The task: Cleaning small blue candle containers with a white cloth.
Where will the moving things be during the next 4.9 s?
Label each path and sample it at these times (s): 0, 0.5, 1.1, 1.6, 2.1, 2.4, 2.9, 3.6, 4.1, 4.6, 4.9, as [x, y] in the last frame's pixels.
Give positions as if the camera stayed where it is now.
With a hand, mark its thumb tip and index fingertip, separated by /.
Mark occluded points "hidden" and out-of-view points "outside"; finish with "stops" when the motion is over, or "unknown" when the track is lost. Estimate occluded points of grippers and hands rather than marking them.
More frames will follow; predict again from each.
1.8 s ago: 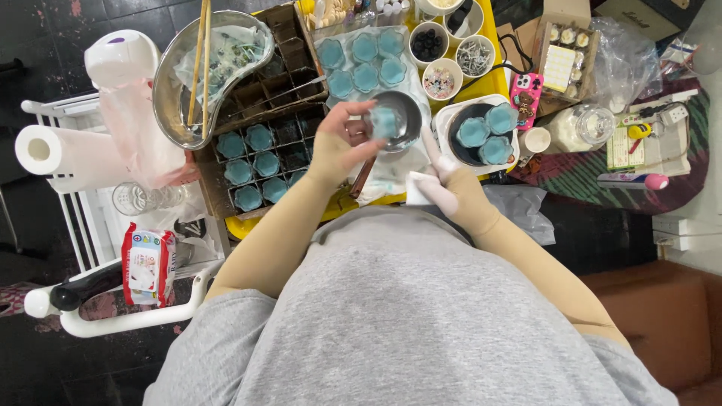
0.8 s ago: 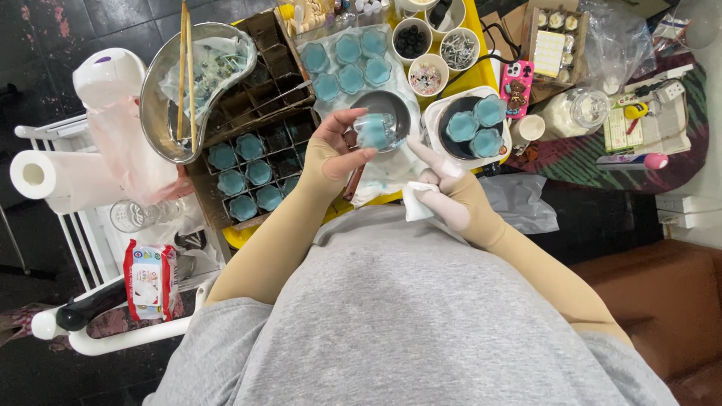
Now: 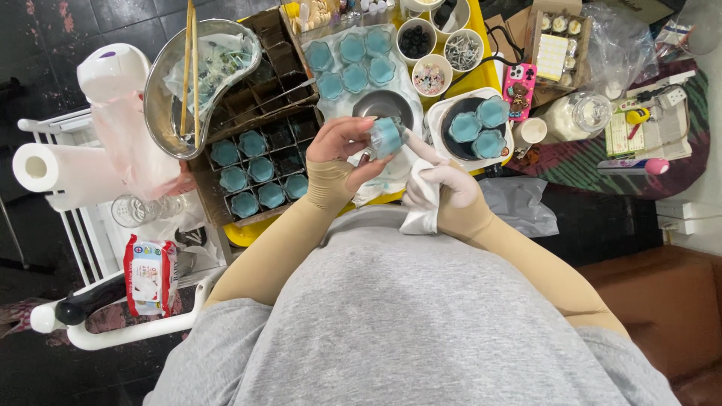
small blue glass candle: [386, 136] [388, 134] [394, 141] [392, 143] [392, 143] [389, 138] [392, 152] [397, 158] [398, 160] [365, 132] [371, 117]
white cloth: [421, 201] [423, 202] [440, 188] [434, 200] [437, 205] [438, 207] [427, 200] [420, 198] [429, 200] [422, 188] [400, 182]
left hand: [387, 160]/[371, 124] [379, 148]/[379, 138] [388, 164]/[378, 127] [378, 160]/[384, 138] [378, 159]/[385, 142] [378, 145]/[389, 141] [372, 154]/[397, 167] [393, 164]/[406, 171] [394, 163]/[406, 170] [358, 150]/[366, 134] [371, 141]/[364, 111]
right hand: [429, 176]/[399, 134] [433, 170]/[400, 128] [447, 157]/[417, 135] [439, 169]/[407, 139] [442, 160]/[410, 143] [447, 162]/[405, 142] [434, 192]/[418, 137] [423, 191]/[400, 142] [428, 185]/[397, 159] [430, 182]/[426, 131] [399, 180]/[414, 116]

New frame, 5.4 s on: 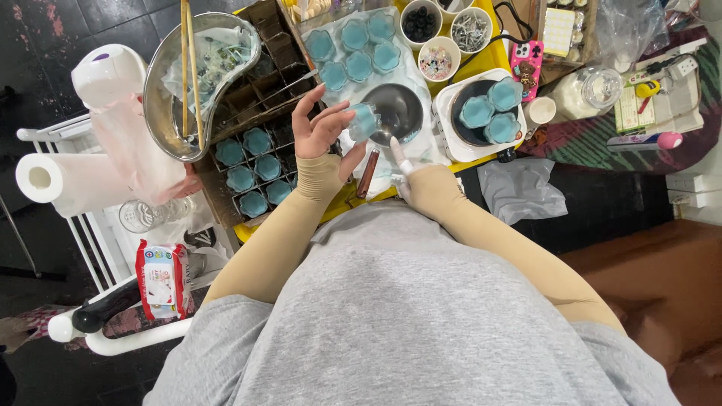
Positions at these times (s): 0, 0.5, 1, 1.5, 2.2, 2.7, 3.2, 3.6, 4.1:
small blue glass candle: [360, 122] [373, 115] [390, 160] [395, 149] [385, 130] [411, 127] [405, 128] [399, 103] [392, 77]
white cloth: [400, 184] [406, 176] [429, 190] [421, 180] [427, 167] [451, 176] [434, 172] [435, 169] [427, 132]
left hand: [363, 142]/[353, 115] [377, 134]/[362, 103] [377, 173]/[393, 174] [402, 181]/[384, 147] [367, 142]/[381, 111] [419, 151]/[398, 114] [406, 149]/[403, 116] [410, 120]/[395, 89] [391, 83]/[381, 72]
right hand: [402, 184]/[394, 135] [406, 185]/[388, 148] [420, 173]/[398, 135] [410, 170]/[401, 118] [421, 181]/[427, 101] [446, 167]/[434, 102] [429, 164]/[420, 108] [430, 156]/[418, 103] [420, 141]/[427, 93]

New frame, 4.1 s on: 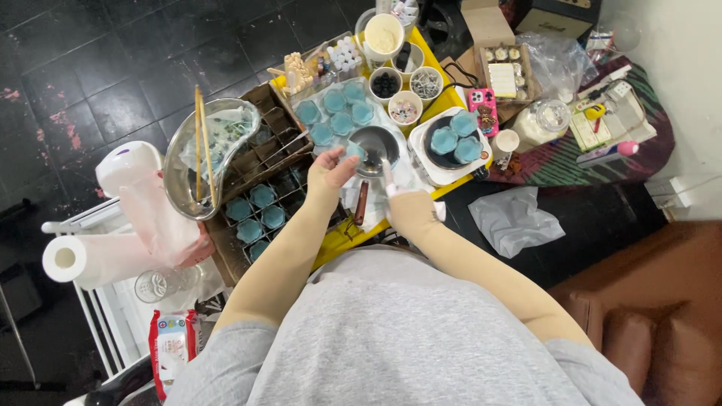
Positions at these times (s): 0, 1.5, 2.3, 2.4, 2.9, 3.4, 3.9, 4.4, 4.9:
small blue glass candle: [354, 153] [367, 169] [357, 165] [358, 158] [351, 150] [340, 169] [344, 179] [340, 156] [331, 137]
white cloth: [395, 196] [406, 224] [402, 209] [402, 204] [405, 193] [428, 205] [438, 187] [396, 180] [382, 200]
left hand: [354, 159]/[345, 149] [372, 187]/[357, 162] [365, 177]/[345, 160] [365, 167]/[348, 154] [357, 157]/[342, 146] [325, 172]/[353, 166] [325, 179]/[350, 171] [334, 159]/[336, 147] [320, 136]/[332, 132]
right hand: [390, 205]/[388, 162] [404, 201]/[382, 170] [400, 200]/[397, 160] [397, 196]/[394, 157] [406, 206]/[391, 172] [422, 194]/[409, 169] [440, 154]/[399, 136] [398, 176]/[371, 130] [380, 197]/[359, 159]

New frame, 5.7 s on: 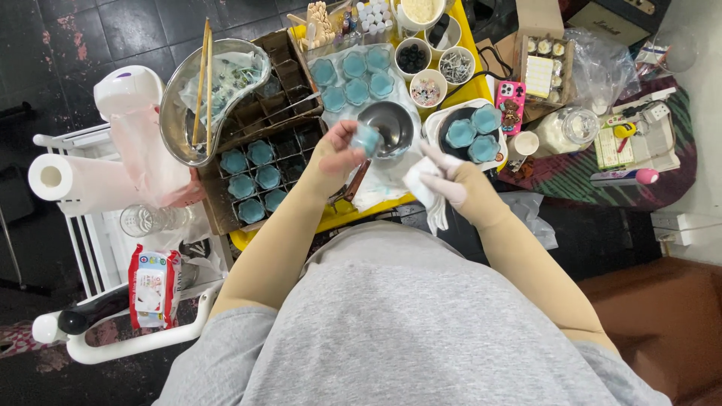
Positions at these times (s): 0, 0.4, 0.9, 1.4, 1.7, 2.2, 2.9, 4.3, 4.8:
small blue glass candle: [365, 139] [389, 179] [385, 177] [387, 178] [377, 174] [381, 177] [380, 187] [403, 183] [396, 179]
white cloth: [426, 189] [423, 174] [402, 167] [403, 193] [423, 192] [399, 188] [409, 184] [403, 164] [407, 156]
left hand: [362, 152]/[360, 127] [385, 199]/[381, 168] [392, 197]/[379, 167] [381, 185]/[387, 170] [362, 182]/[376, 161] [388, 195]/[367, 162] [391, 208]/[370, 170] [407, 206]/[371, 150] [406, 201]/[368, 145]
right hand: [424, 182]/[415, 153] [429, 159]/[426, 131] [415, 175]/[418, 126] [426, 198]/[403, 174] [442, 190]/[437, 159] [412, 169]/[397, 139] [417, 168]/[403, 137] [411, 170]/[409, 126] [419, 155]/[435, 113]

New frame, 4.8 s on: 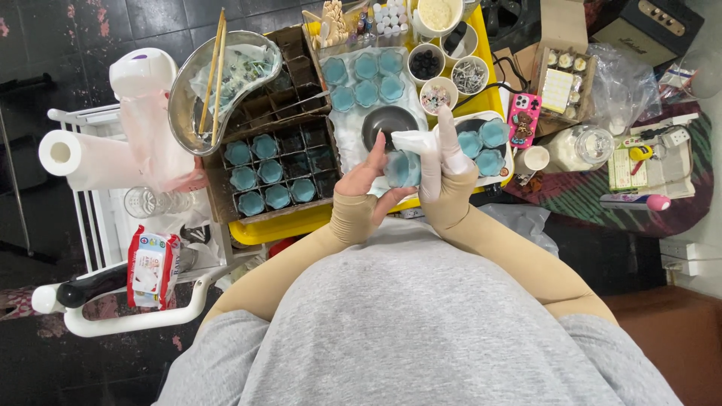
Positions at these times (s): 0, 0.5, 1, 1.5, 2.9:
small blue glass candle: [402, 169] [397, 173] [378, 163] [381, 170] [376, 188]
white cloth: [415, 147] [432, 163] [405, 151] [410, 159] [420, 164]
left hand: [410, 194]/[377, 133] [405, 197]/[369, 125] [383, 188]/[374, 143] [391, 187]/[383, 151] [372, 201]/[400, 153]
right hand: [427, 146]/[447, 105] [420, 164]/[443, 128] [412, 160]/[434, 104] [406, 168]/[417, 118] [434, 149]/[412, 128]

